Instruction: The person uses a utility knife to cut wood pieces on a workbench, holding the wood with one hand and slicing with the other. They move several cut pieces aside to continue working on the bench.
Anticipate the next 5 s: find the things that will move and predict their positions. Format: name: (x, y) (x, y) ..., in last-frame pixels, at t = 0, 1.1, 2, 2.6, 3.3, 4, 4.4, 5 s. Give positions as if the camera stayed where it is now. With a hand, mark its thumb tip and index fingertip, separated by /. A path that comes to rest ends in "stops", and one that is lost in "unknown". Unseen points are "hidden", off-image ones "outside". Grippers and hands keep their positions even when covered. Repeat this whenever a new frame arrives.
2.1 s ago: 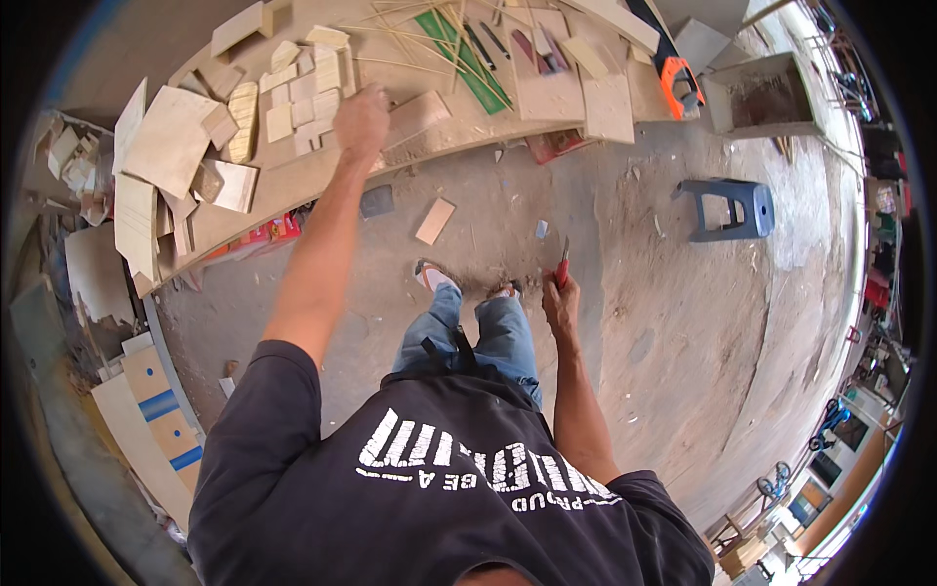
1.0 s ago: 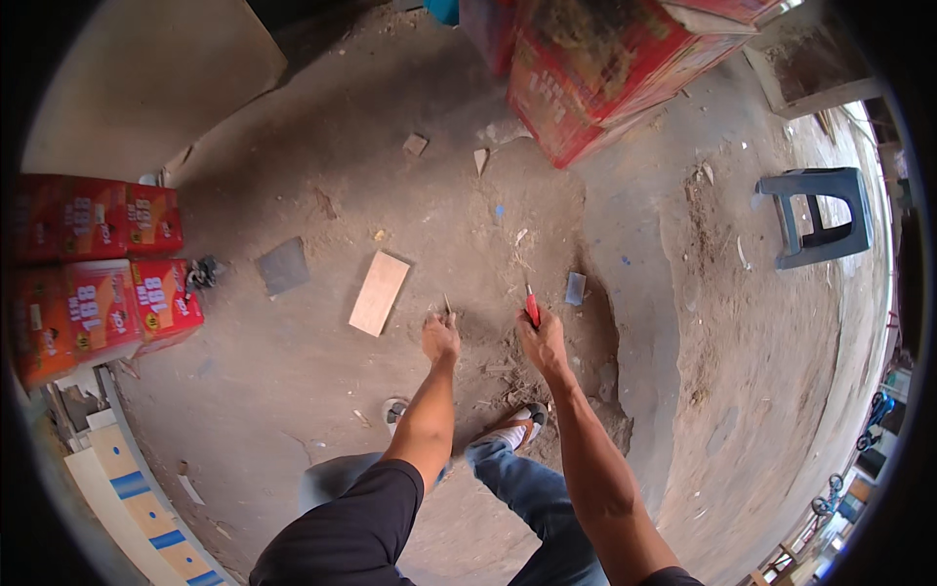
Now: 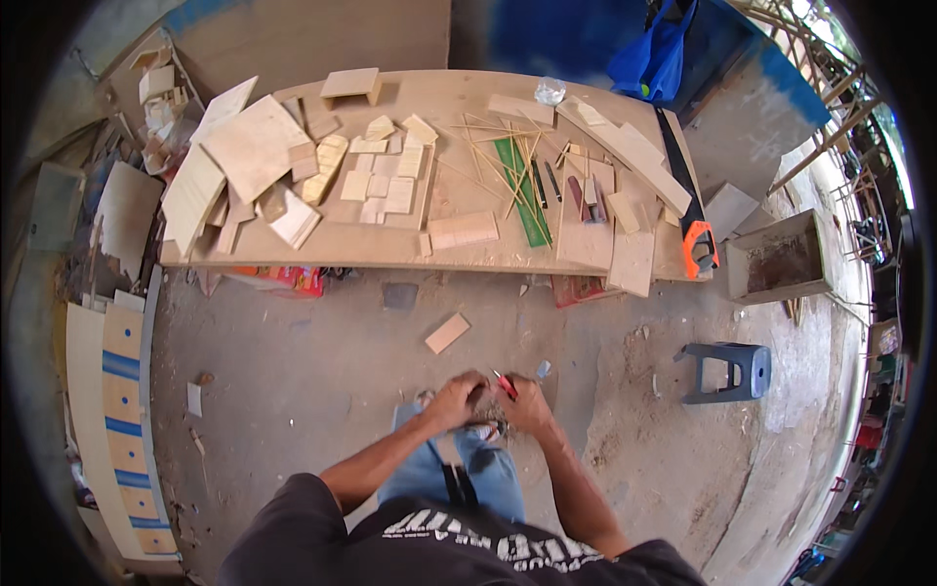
red utility knife: (505, 385) (523, 221) (500, 243) (489, 243) (471, 235) (460, 237) stops
rectangular wooden slat panel: (464, 230) (464, 230) (463, 244) (467, 246) stops
thin bamboo stick: (485, 390) (435, 246) hidden hidden hidden hidden hidden hidden
left hand: (482, 394)/(485, 385) (430, 232)/(430, 234) (435, 255)/(438, 246) (447, 248)/(452, 238) (450, 248)/(451, 238) (428, 257)/(424, 254) (434, 251)/(429, 253) (449, 241)/(445, 243)
right hand: (498, 390)/(502, 388) (514, 227)/(516, 230) (498, 246)/(499, 239) (499, 243)/(489, 232) (477, 238)/(472, 231) (459, 240)/(459, 235) stops

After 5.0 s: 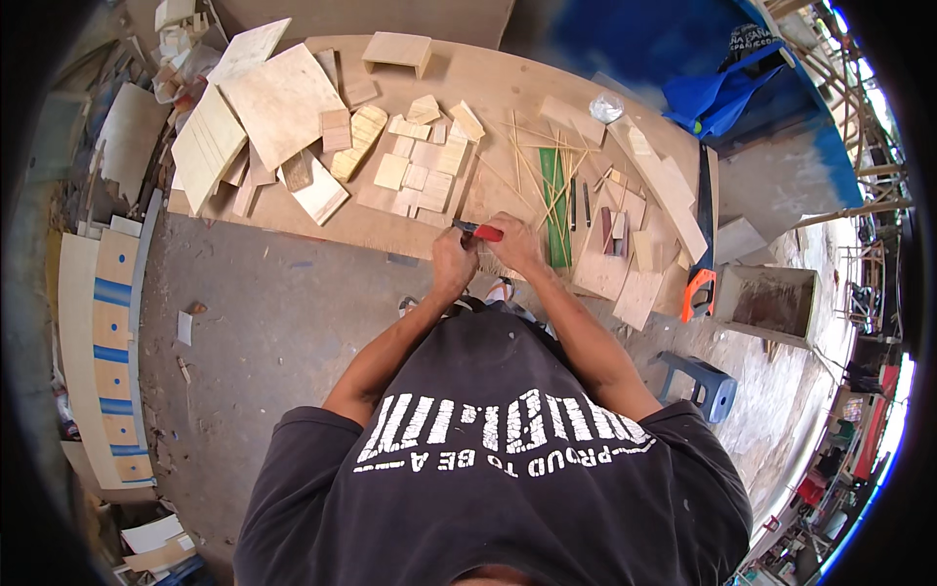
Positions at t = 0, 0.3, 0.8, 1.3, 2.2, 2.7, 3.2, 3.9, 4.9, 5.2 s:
left hand: (474, 236)/(470, 236) (471, 239)/(470, 234) (469, 236)/(466, 233) (468, 235)/(465, 233) (462, 238)/(461, 243) (466, 231)/(463, 234) (464, 235)/(463, 237) (472, 233)/(464, 230) (469, 236)/(460, 235) (456, 236)/(446, 237)

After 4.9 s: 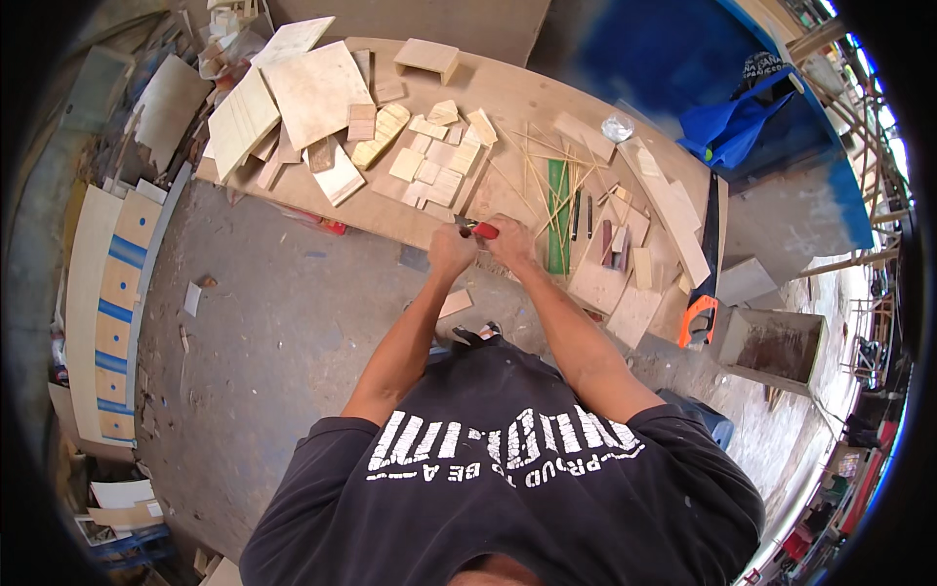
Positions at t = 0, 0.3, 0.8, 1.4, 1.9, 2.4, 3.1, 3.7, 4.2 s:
red utility knife: (480, 229) (484, 228) (486, 229) (541, 230) (491, 260) stops
rectangular wooden slat panel: hidden (479, 244) (484, 245) (500, 238) (513, 242) stops
right hand: (481, 234)/(482, 231) (481, 231)/(485, 228) (485, 232)/(485, 230) (524, 229)/(528, 248) (488, 260)/(484, 278) (488, 262)/(484, 278) (487, 262)/(487, 268) (483, 262)/(487, 279) (485, 254)/(485, 276)

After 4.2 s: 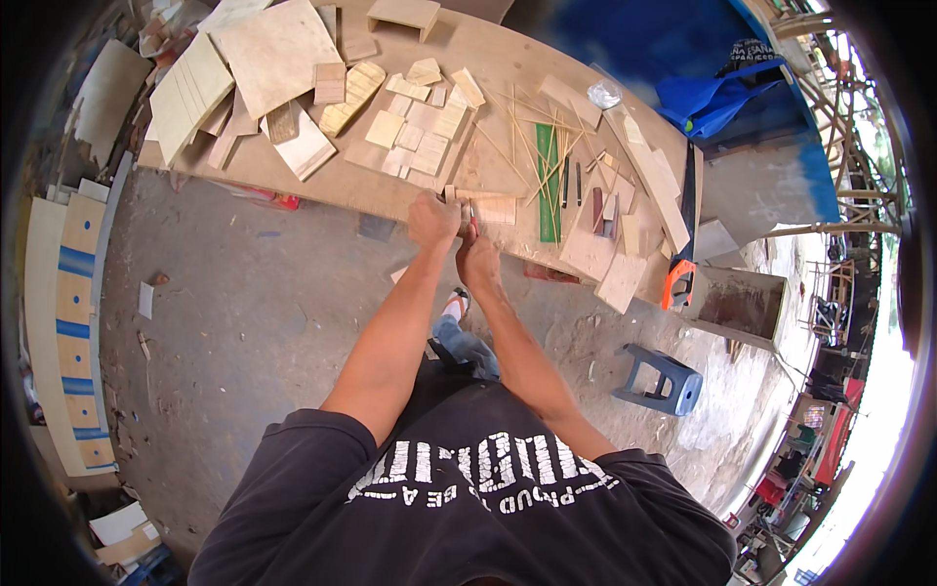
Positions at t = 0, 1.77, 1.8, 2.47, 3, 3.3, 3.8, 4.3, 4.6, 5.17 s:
red utility knife: (473, 226) (483, 216) (488, 214) (555, 216) (549, 218) (493, 199) (527, 195) (494, 202) (462, 199) (567, 219)
rectangular wooden slat panel: (490, 208) (490, 208) (490, 208) (490, 208) (490, 208) (478, 213) (490, 213) (472, 212) (465, 214) (487, 212)
thin bamboo stick: (473, 202) hidden hidden (464, 172) hidden hidden hidden hidden hidden hidden
left hand: (461, 201)/(442, 205) (479, 199)/(480, 195) (479, 198)/(480, 195) (467, 189)/(468, 190) (467, 189)/(466, 188) (473, 222)/(474, 203) (472, 226)/(469, 211) (452, 224)/(455, 206) (452, 230)/(456, 217) (433, 223)/(430, 214)
right hand: (468, 223)/(467, 246) (490, 213)/(484, 240) (489, 213)/(485, 240) (548, 231)/(555, 232) (541, 222)/(545, 224) (493, 204)/(497, 200) (516, 200)/(521, 200) (492, 211)/(496, 210) (467, 210)/(473, 203) (556, 227)/(562, 228)

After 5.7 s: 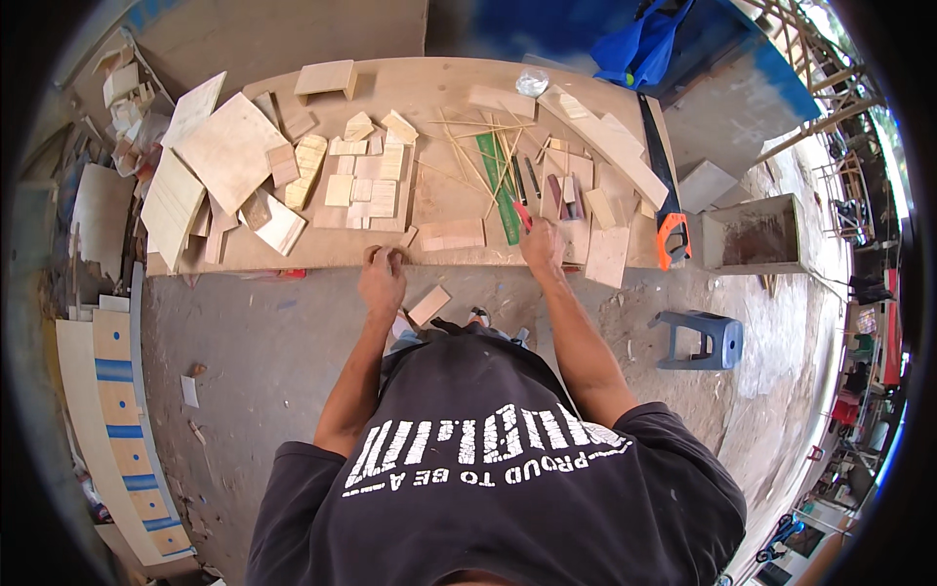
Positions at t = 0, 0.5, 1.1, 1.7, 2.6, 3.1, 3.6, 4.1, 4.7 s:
red utility knife: (523, 214) (561, 228) (571, 235) (537, 275) (625, 276) (581, 208) (500, 256) (481, 214) (457, 219)
thin bamboo stick: hidden hidden (541, 273) (510, 285) (521, 256) (504, 260) (485, 266) hidden hidden
left hand: (397, 255)/(390, 249) (400, 256)/(395, 248) (537, 292)/(534, 290) (495, 254)/(496, 251) (513, 266)/(512, 254) (507, 254)/(503, 237) (473, 280)/(476, 263) (434, 252)/(437, 245) (434, 263)/(439, 247)
right hand: (521, 228)/(529, 225) (541, 247)/(540, 244) (551, 265)/(549, 267) (526, 303)/(529, 304) (605, 274)/(603, 289) (562, 206)/(560, 209) (497, 264)/(497, 254) (473, 222)/(477, 218) (461, 228)/(462, 221)

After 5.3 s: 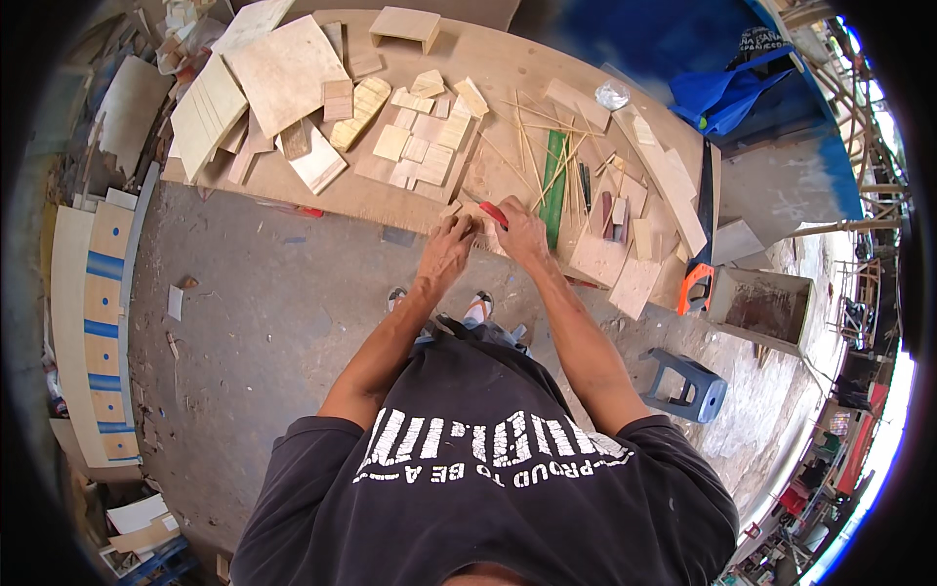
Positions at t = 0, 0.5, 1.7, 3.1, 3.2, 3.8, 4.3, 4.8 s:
red utility knife: (492, 212) (491, 212) (487, 208) (481, 205) (482, 205) (483, 206) (492, 207) (485, 237)
left hand: (469, 244)/(477, 228) (461, 232)/(460, 219) (477, 220)/(471, 220) (478, 221)/(475, 219) (478, 221)/(472, 218) (472, 215)/(449, 220) stops
right hand: (497, 222)/(499, 213) (497, 220)/(498, 212) (491, 218)/(495, 212) (482, 214)/(488, 211) (483, 214)/(487, 209) (484, 215)/(490, 211) (481, 218)/(489, 210) (487, 244)/(477, 261)

